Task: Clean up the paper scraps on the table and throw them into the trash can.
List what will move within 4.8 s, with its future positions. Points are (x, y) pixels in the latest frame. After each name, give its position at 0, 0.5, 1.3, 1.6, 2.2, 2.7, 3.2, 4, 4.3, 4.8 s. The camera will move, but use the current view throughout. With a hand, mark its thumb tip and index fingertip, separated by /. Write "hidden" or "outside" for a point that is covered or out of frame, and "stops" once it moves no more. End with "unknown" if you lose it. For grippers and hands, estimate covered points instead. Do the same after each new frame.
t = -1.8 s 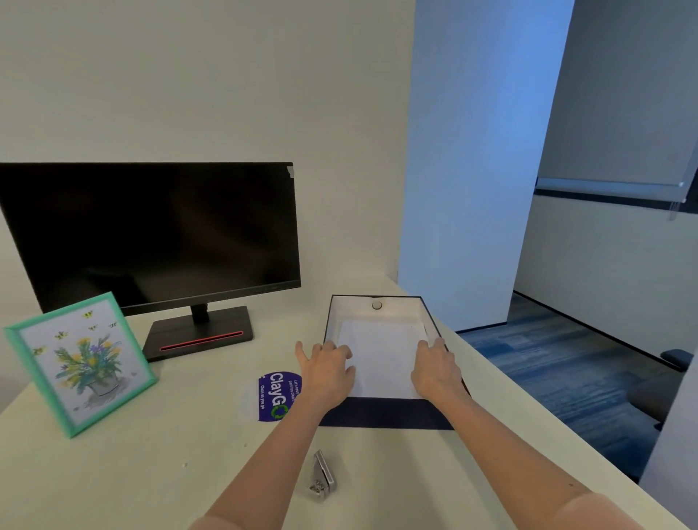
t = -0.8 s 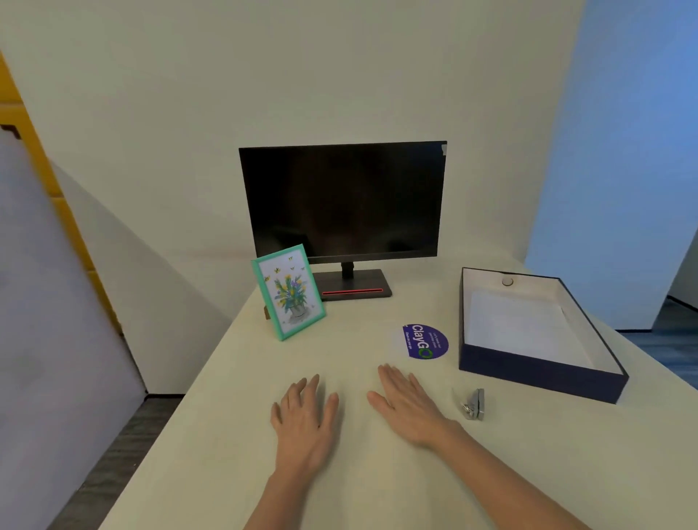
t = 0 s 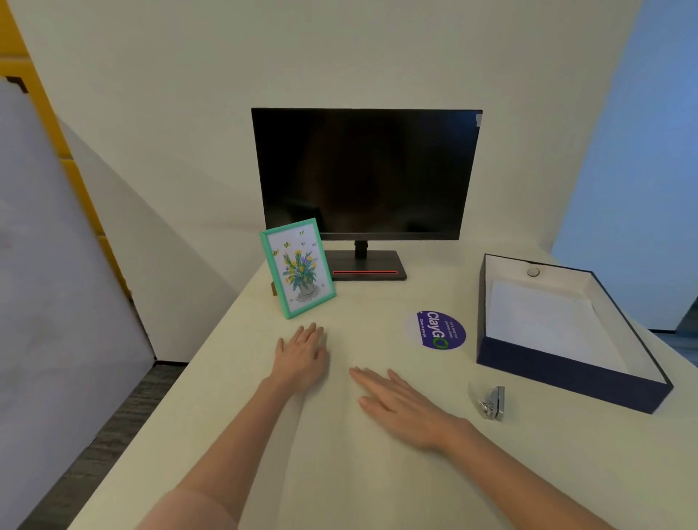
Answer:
left hand: (321, 345)/(319, 324) (363, 360)/(359, 339) (328, 391)/(322, 362) (310, 379)/(306, 357) (309, 380)/(308, 361) (315, 384)/(313, 365) (315, 381)/(312, 364) (318, 381)/(315, 365) (319, 380)/(321, 365) (348, 366)/(346, 349)
right hand: (361, 396)/(350, 366) (427, 412)/(422, 372) (381, 391)/(378, 358) (351, 337)/(346, 326) (401, 383)/(390, 361) (398, 436)/(410, 416) (389, 396)/(394, 392) (365, 404)/(370, 400) (367, 399)/(374, 402) (377, 393)/(382, 397)

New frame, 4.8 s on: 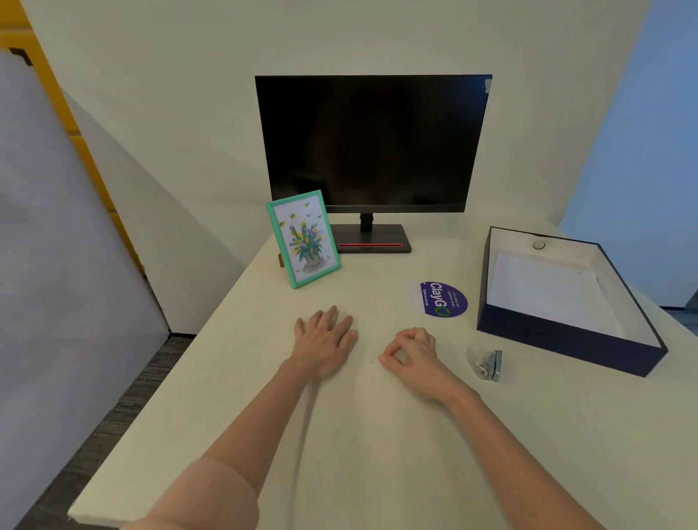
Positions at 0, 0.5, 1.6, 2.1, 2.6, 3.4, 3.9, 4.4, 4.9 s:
left hand: (352, 331)/(351, 316) (339, 355)/(347, 342) (392, 363)/(373, 353) (380, 356)/(377, 363) (378, 353)/(369, 356) outside outside outside outside
right hand: (380, 355)/(384, 359) (391, 357)/(393, 360) (402, 359)/(404, 361) (399, 357)/(402, 359) (400, 351)/(402, 353) outside outside outside outside

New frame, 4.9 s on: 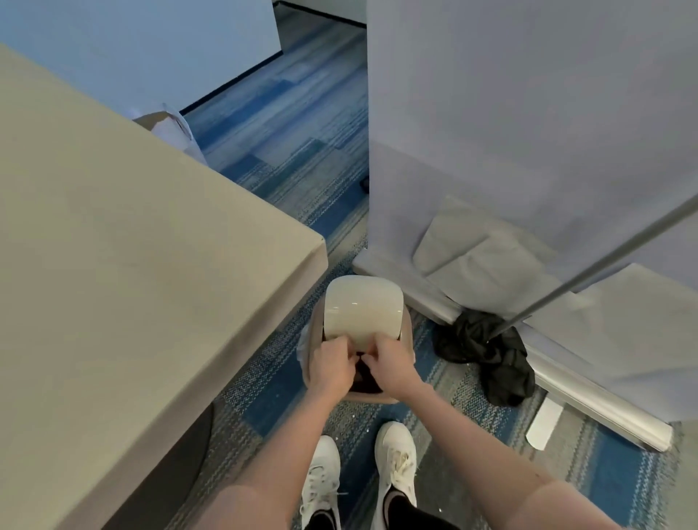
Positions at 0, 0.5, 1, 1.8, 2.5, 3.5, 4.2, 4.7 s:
white trash can swing lid: (363, 314) (363, 313) (363, 319) (364, 338) stops

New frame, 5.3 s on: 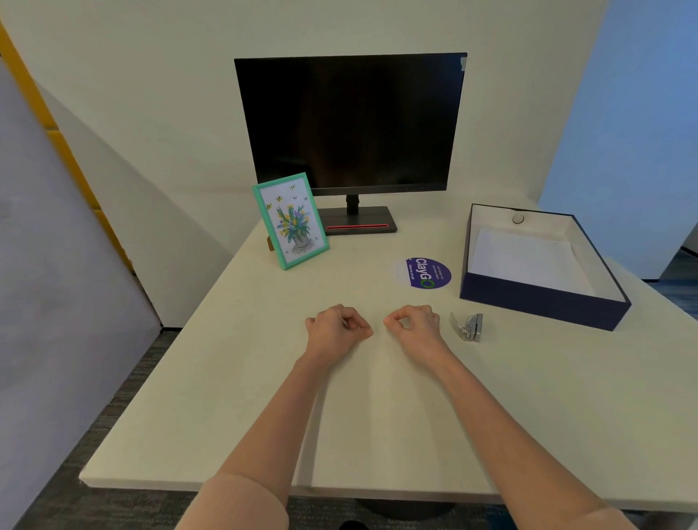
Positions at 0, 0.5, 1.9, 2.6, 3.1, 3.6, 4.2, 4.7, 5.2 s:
left hand: (374, 328)/(368, 328) (370, 324)/(366, 327) outside outside outside outside outside outside (340, 320)/(348, 331)
right hand: (387, 318)/(387, 320) (386, 317)/(387, 318) outside outside outside outside outside outside (413, 346)/(404, 331)

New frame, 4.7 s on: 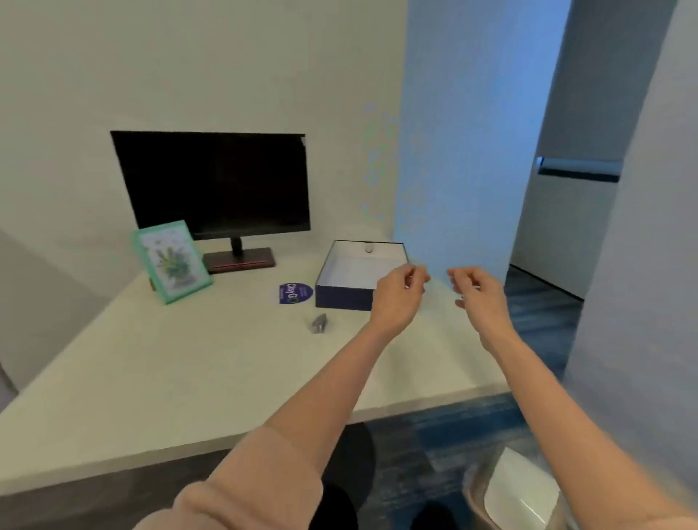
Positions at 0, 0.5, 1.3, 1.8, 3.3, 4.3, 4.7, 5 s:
left hand: (422, 267)/(428, 282) (204, 323)/(214, 333) (192, 337)/(200, 347) (190, 336)/(198, 349) (189, 334)/(200, 350) (239, 337)/(236, 332) (238, 334)/(238, 335) (234, 332)/(236, 335)
right hand: (455, 271)/(445, 275) (266, 337)/(263, 329) (248, 349)/(255, 335) (240, 343)/(244, 328) (234, 341)/(242, 339) (254, 325)/(257, 329) (252, 328)/(255, 333) (249, 332)/(251, 337)

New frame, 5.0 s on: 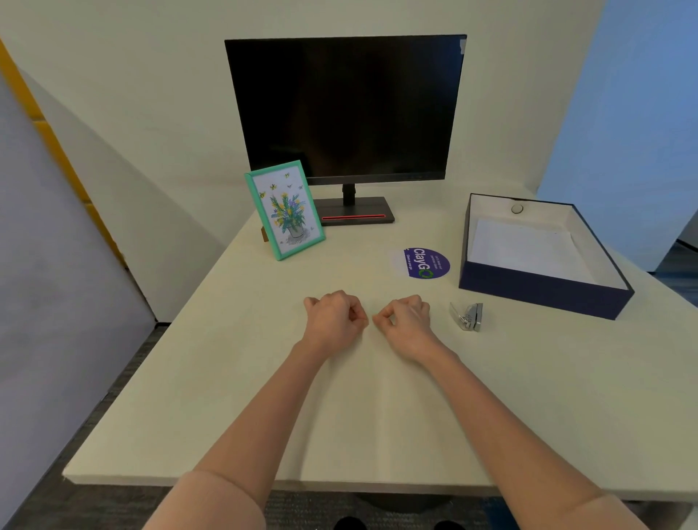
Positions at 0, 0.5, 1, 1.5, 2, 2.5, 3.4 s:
left hand: (361, 314)/(362, 316) (326, 302)/(327, 306) (453, 292)/(456, 294) outside outside outside outside
right hand: (378, 315)/(378, 320) (380, 312)/(380, 316) (485, 292)/(481, 296) outside outside outside outside

